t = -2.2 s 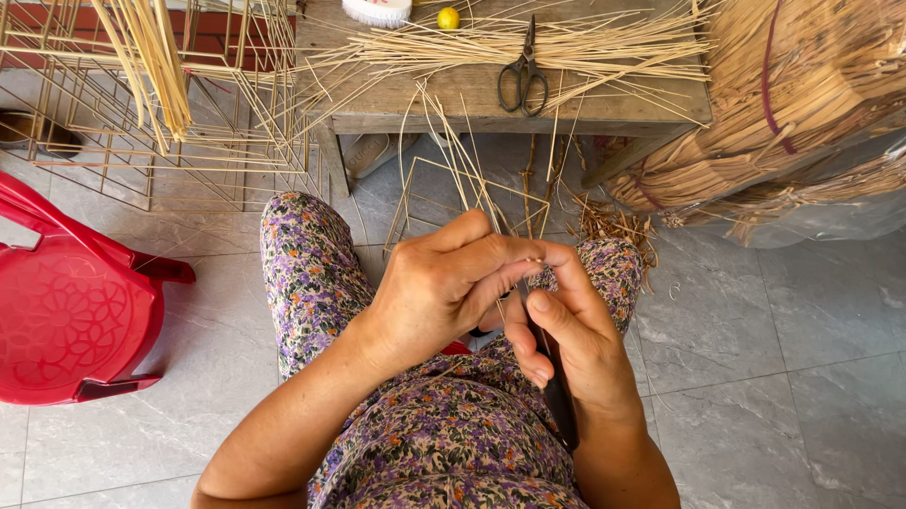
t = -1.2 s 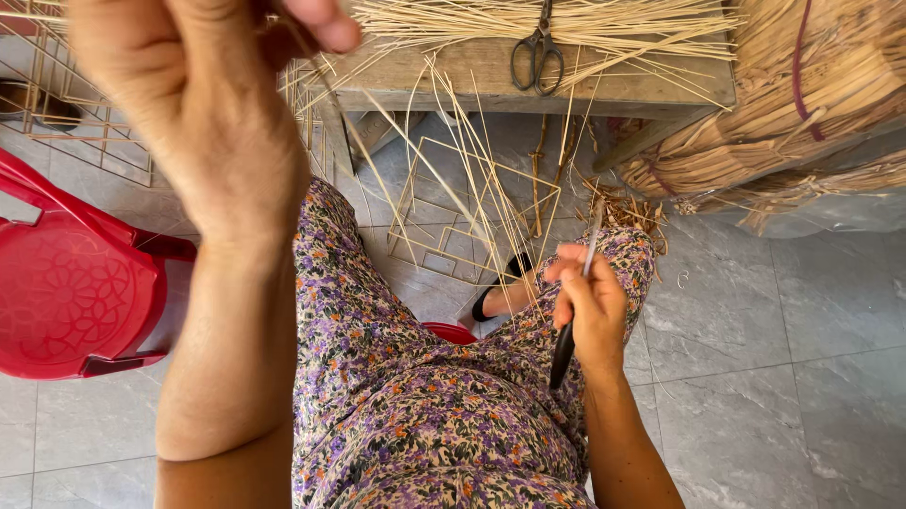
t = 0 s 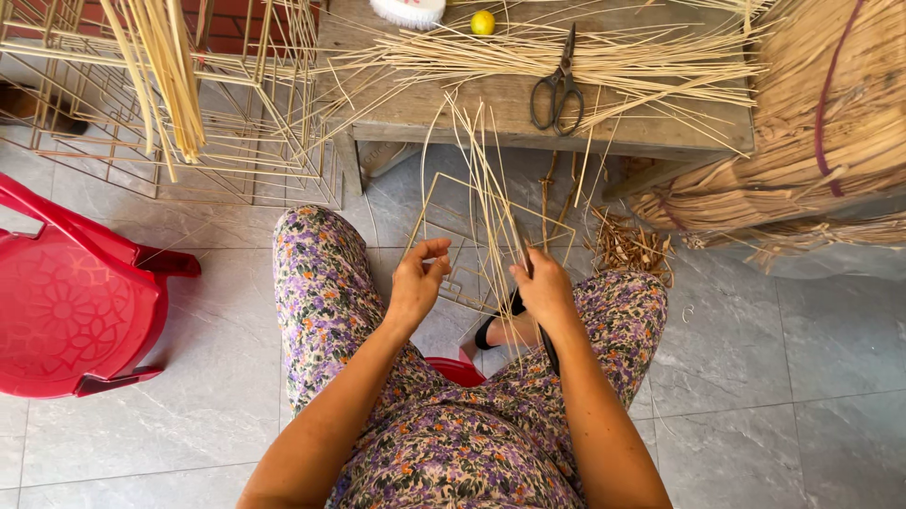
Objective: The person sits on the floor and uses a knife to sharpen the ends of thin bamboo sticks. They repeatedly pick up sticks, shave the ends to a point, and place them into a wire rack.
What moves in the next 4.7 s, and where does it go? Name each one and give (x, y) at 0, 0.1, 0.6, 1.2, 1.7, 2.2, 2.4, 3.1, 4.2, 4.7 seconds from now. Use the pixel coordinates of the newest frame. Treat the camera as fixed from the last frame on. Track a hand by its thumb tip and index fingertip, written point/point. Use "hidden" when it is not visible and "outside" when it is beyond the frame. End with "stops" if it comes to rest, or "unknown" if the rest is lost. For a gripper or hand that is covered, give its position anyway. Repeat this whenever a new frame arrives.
black-handled knife: (538, 304) (545, 311) (565, 349) (556, 355) (561, 353) (520, 375) (567, 373) (748, 401) (582, 430) (576, 445)
long flat bamboo strip: hidden hidden hidden (154, 33) (84, 40) (478, 176) (525, 194) (400, 145) (500, 378) (512, 390)
left hand: (444, 257)/(446, 239) (428, 250)/(429, 231) (57, 18)/(60, 14) (155, 37)/(130, 50) outside (485, 250)/(487, 241) (516, 281)/(518, 278) (482, 280)/(476, 268) (517, 341)/(536, 324) (524, 361)/(558, 342)
right hand: (513, 265)/(523, 249) (522, 272)/(527, 259) (556, 302)/(537, 292) (543, 308)/(525, 297) (541, 309)/(528, 289) (497, 330)/(483, 320) (536, 351)/(529, 361) (728, 357)/(728, 335) (603, 422)/(588, 318) (600, 437)/(576, 335)

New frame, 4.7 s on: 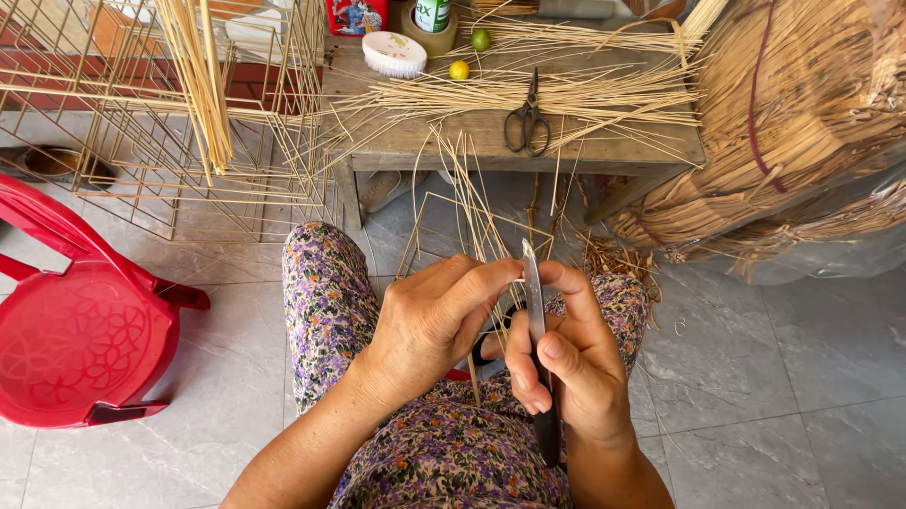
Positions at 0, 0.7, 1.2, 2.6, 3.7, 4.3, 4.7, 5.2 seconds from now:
black-handled knife: (539, 351) (531, 340) (526, 339) (527, 304) (546, 341) (546, 349) (543, 354) (544, 356)
long flat bamboo strip: (484, 311) (489, 312) (480, 284) (342, 176) (349, 182) (508, 293) stops
left hand: (495, 294)/(514, 261) (495, 294)/(506, 270) (479, 277)/(494, 256) (333, 50)/(334, 65) (323, 115)/(319, 96) (500, 299)/(520, 263) (501, 303)/(522, 270) (505, 303)/(525, 272)
right hand: (554, 334)/(534, 269) (541, 319)/(523, 272) (526, 298)/(511, 256) (513, 282)/(507, 253) (528, 290)/(528, 287) (566, 323)/(536, 268) (563, 333)/(539, 278) (561, 333)/(541, 278)

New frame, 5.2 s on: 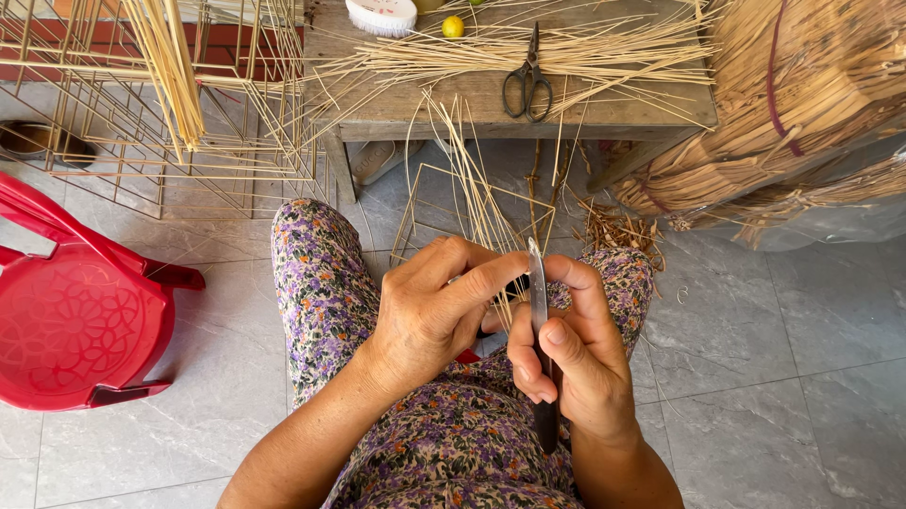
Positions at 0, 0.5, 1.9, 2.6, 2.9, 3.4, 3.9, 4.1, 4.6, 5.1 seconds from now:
black-handled knife: (542, 345) (545, 348) (525, 334) (487, 350) (543, 323) (576, 306) (523, 323) (527, 303) (548, 311) (555, 312)
long flat bamboo strip: (507, 286) (508, 288) (494, 257) (418, 175) (410, 169) (438, 196) (468, 223) hidden hidden hidden
left hand: (501, 289)/(523, 257) (506, 293)/(524, 261) (494, 258)/(496, 225) outside/(371, 37) outside/(241, 20) (315, 4)/(336, 37) (418, 111)/(409, 93) (422, 177)/(415, 157) (210, 137)/(211, 125) (146, 48)/(143, 68)
right hand: (561, 321)/(540, 262) (566, 327)/(543, 263) (523, 283)/(506, 244) (451, 302)/(443, 291) (527, 275)/(516, 271) (555, 266)/(538, 250) (492, 288)/(482, 283) (498, 262)/(498, 259) (527, 264)/(518, 259) (539, 279)/(521, 277)

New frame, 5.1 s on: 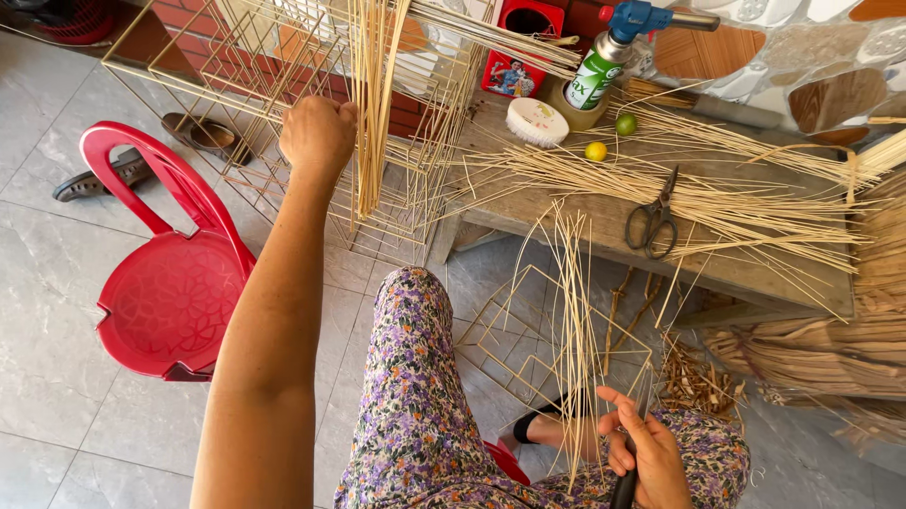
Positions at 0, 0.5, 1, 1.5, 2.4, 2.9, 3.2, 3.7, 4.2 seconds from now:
black-handled knife: (634, 445) (636, 445) (625, 443) (669, 474) outside outside outside stops
long flat bamboo strip: (353, 92) (323, 69) (549, 229) (525, 397) (599, 434) (602, 436) (605, 441) stops
left hand: (352, 106)/(341, 119) (326, 82)/(324, 96) (550, 287)/(548, 270) (564, 457)/(568, 446) (597, 444)/(622, 412) (596, 441)/(618, 413) (599, 443)/(625, 418) stops
right hand: (627, 405)/(604, 392) (626, 407)/(606, 391) (619, 417)/(605, 390) (639, 445)/(633, 436) (653, 497)/(632, 419) (645, 495)/(630, 421) (650, 498)/(634, 429) (657, 504)/(641, 425) (654, 500)/(641, 426)

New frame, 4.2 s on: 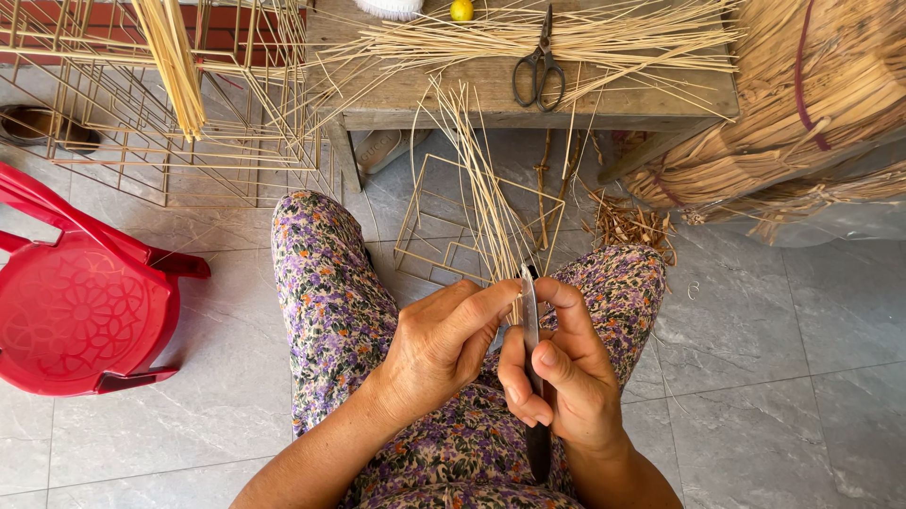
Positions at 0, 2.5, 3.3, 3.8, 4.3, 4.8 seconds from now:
black-handled knife: (534, 372) (534, 325) (579, 309) (511, 248) (490, 238) (636, 245)
long flat bamboo strip: (505, 308) (431, 175) (410, 218) (441, 228) (451, 233) (437, 216)
right hand: (552, 345)/(533, 283) (521, 285)/(502, 266) (570, 272)/(555, 288) (491, 244)/(492, 238) (471, 232)/(479, 235) (625, 208)/(624, 209)

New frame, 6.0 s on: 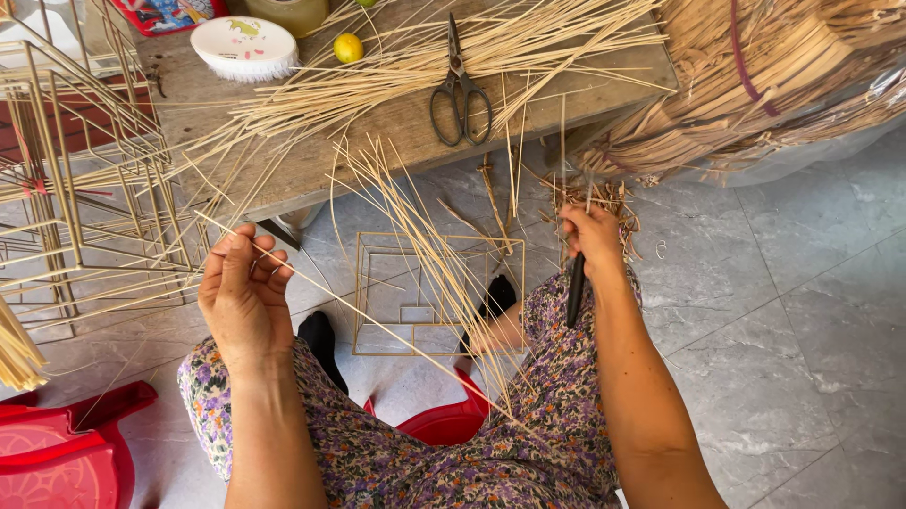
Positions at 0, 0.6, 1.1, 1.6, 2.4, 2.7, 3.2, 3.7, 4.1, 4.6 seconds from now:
black-handled knife: (580, 252) (596, 169) (577, 288) (610, 341) outside outside outside outside outside outside
long flat bamboo strip: (375, 325) (410, 236) (444, 214) (520, 347) outside outside outside outside outside outside
left hand: (234, 238)/(245, 230) (223, 239)/(231, 236) (252, 238)/(256, 236) (214, 304)/(114, 314) outside outside outside outside outside outside
right hand: (566, 209)/(565, 211) (597, 124)/(592, 124) (581, 248)/(571, 210) (594, 318)/(569, 319) outside/(613, 432) outside outside outside/(587, 494) outside outside/(537, 466)

